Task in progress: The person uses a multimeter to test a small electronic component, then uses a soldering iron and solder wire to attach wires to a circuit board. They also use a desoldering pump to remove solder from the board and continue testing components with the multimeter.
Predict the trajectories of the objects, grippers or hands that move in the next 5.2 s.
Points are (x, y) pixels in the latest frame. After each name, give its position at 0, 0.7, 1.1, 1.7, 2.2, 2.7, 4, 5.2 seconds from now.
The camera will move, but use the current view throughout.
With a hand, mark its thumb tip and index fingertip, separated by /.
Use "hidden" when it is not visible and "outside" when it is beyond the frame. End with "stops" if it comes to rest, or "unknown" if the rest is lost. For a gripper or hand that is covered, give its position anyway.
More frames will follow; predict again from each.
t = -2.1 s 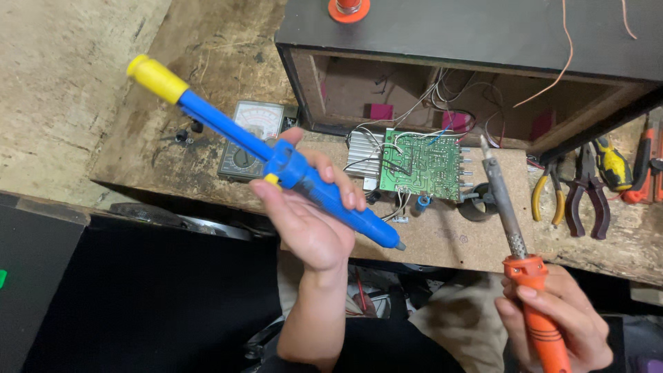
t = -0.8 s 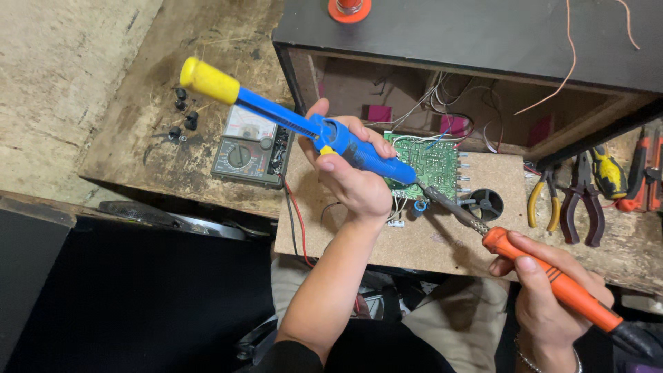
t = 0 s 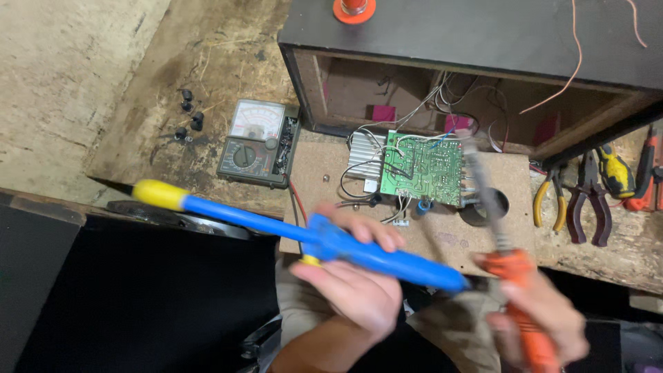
blue and yellow desoldering pump: (329, 240) outside (648, 164) stops
orange soldering iron: (513, 269) outside outside outside stops
green circuit board: (423, 168) (432, 168) (435, 165) (445, 163) (444, 148) (436, 149) (437, 156) (443, 151)
left hand: (295, 271)/(336, 210) (398, 203)/(392, 153) (396, 203)/(393, 153) (406, 195)/(399, 173) (413, 171)/(403, 131) (418, 172)/(397, 139) (419, 183)/(399, 144) (462, 259)/(461, 220)
right hand: (506, 309)/(493, 281) outside outside outside (573, 194)/(590, 190) (429, 165)/(444, 166) (426, 170)/(444, 183) (443, 237)/(444, 226)

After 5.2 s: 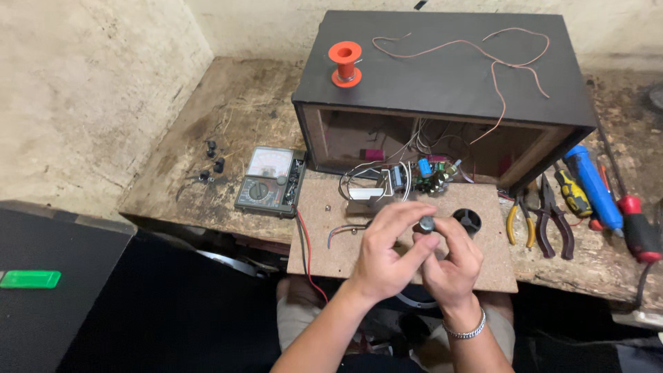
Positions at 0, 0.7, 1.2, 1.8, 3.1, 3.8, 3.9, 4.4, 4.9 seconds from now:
small black capacitor: (426, 224) (399, 231) (394, 231) (401, 232) (402, 224) (413, 212) (412, 210) (404, 200) (422, 219)
orange and black utility knife: (605, 181) (605, 181) (605, 181) (605, 181) (605, 181) (615, 190) (616, 191) (623, 198) (577, 215)
left hand: (436, 235)/(433, 207) (413, 232)/(405, 216) (408, 234)/(399, 219) (415, 235)/(407, 222) (412, 228)/(411, 215) (425, 218)/(418, 206) (425, 216)/(419, 202) (406, 207)/(408, 186) (419, 224)/(416, 219)
right hand: (425, 231)/(425, 223) (484, 243)/(472, 215) (436, 178)/(430, 166) (473, 203)/(461, 186) unknown

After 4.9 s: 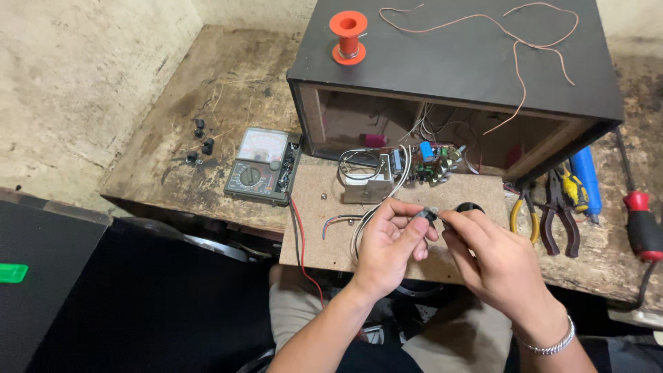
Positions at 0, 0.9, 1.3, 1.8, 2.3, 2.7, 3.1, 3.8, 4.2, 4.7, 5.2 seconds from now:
small black capacitor: (426, 216) (434, 240) (424, 230) (430, 234) (416, 223) (414, 223) (414, 223) (415, 221) (416, 225) (407, 221) (418, 223)
orange and black utility knife: (591, 210) (463, 261) (459, 256) (460, 254) (461, 235) (438, 229) (442, 224) hidden hidden (433, 224) (439, 224)
left hand: (422, 221)/(419, 215) (429, 245)/(430, 236) (413, 229)/(421, 227) (427, 246)/(430, 224) (421, 232)/(419, 211) (418, 233)/(414, 213) (418, 233)/(413, 213) (408, 227)/(409, 210) (409, 225)/(415, 218) (411, 226)/(412, 220) (420, 231)/(420, 223)
right hand: (448, 239)/(443, 215) (452, 238)/(450, 240) (454, 229)/(455, 228) (448, 230)/(445, 226) (458, 230)/(458, 218) (433, 238)/(432, 229) (447, 235)/(442, 225) (463, 227)/(469, 209) (441, 234)/(438, 222) (432, 229)/(428, 220) (439, 232)/(437, 222)

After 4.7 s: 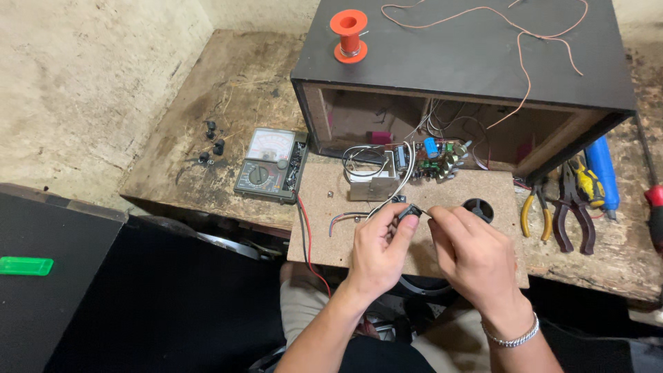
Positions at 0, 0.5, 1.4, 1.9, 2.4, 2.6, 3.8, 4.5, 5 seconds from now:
small black capacitor: (409, 214) (419, 217) (422, 233) (428, 236) (422, 233) (422, 243) (326, 272) (354, 303) (363, 294)
orange and black utility knife: (431, 216) (437, 215) (457, 235) (472, 250) (498, 233) (507, 227) hidden hidden hidden
left hand: (413, 219)/(414, 214) (420, 224)/(422, 217) (431, 243)/(427, 223) (435, 246)/(430, 226) (432, 245)/(417, 227) (430, 251)/(415, 236) (329, 278)/(321, 268) (349, 310)/(349, 291) (349, 291)/(359, 284)
right hand: (434, 222)/(430, 213) (440, 225)/(438, 215) (440, 239)/(435, 223) (449, 239)/(454, 222) (453, 239)/(449, 224) (499, 227)/(497, 218) (520, 275)/(526, 261) (380, 321)/(378, 296) (482, 271)/(464, 266)

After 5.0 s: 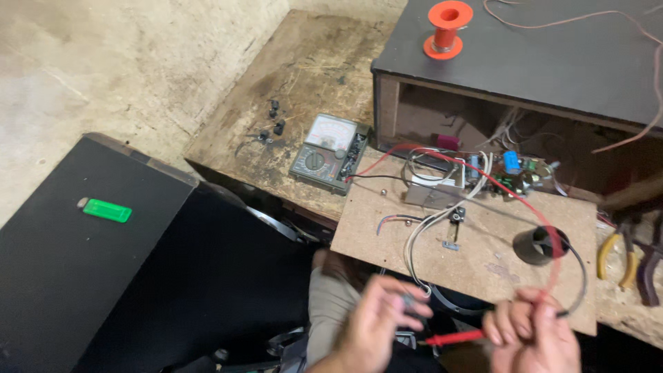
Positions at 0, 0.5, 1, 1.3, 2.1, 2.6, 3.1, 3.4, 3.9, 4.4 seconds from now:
small black capacitor: (408, 303) (415, 292) (422, 282) (419, 273) (290, 286) (458, 252) (448, 251) (446, 257) stops
red multimeter probe: (456, 338) (442, 286) (449, 295) (447, 297) (346, 333) (474, 300) (528, 300) (514, 294) stops
black multimeter probe: hidden (456, 322) (442, 323) (443, 316) (445, 320) (446, 323) (495, 313) (483, 307) stops
left hand: (395, 297)/(404, 292) (406, 293)/(418, 284) (422, 285)/(423, 275) (418, 277)/(419, 268) (278, 295)/(297, 273) (443, 247)/(458, 246) (441, 259)/(439, 243) (440, 264)/(441, 251) stops
right hand: (546, 307)/(526, 297) (504, 313)/(450, 287) (435, 331)/(439, 303) (425, 320)/(433, 305) (324, 339)/(328, 335) (429, 314)/(443, 315) (489, 299)/(489, 304) (470, 289)/(477, 299) (469, 285)/(480, 303) (470, 282)/(479, 301)

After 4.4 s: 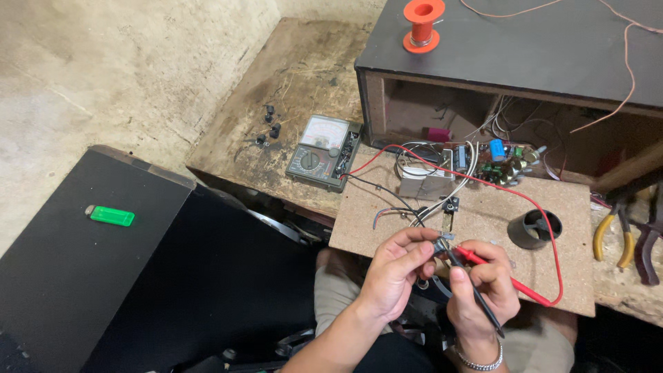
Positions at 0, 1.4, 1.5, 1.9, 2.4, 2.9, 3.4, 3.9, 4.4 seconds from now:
small black capacitor: (439, 247) (426, 254) (426, 255) (428, 246) (431, 247) (434, 249) (432, 249) (435, 249) (424, 254)
left hand: (431, 248)/(435, 238) (422, 239)/(424, 257) (422, 240)/(424, 258) (421, 245)/(424, 239) (424, 251)/(425, 240) (426, 252)/(427, 242) (425, 252)/(427, 242) (428, 253)/(429, 244) (417, 244)/(426, 245)
right hand: (459, 266)/(470, 285) (450, 270)/(464, 288) (450, 271)/(463, 289) (454, 279)/(465, 288) (452, 269)/(463, 288) (453, 268)/(466, 290) (451, 269)/(465, 292) (453, 269)/(466, 293) (452, 277)/(464, 296)

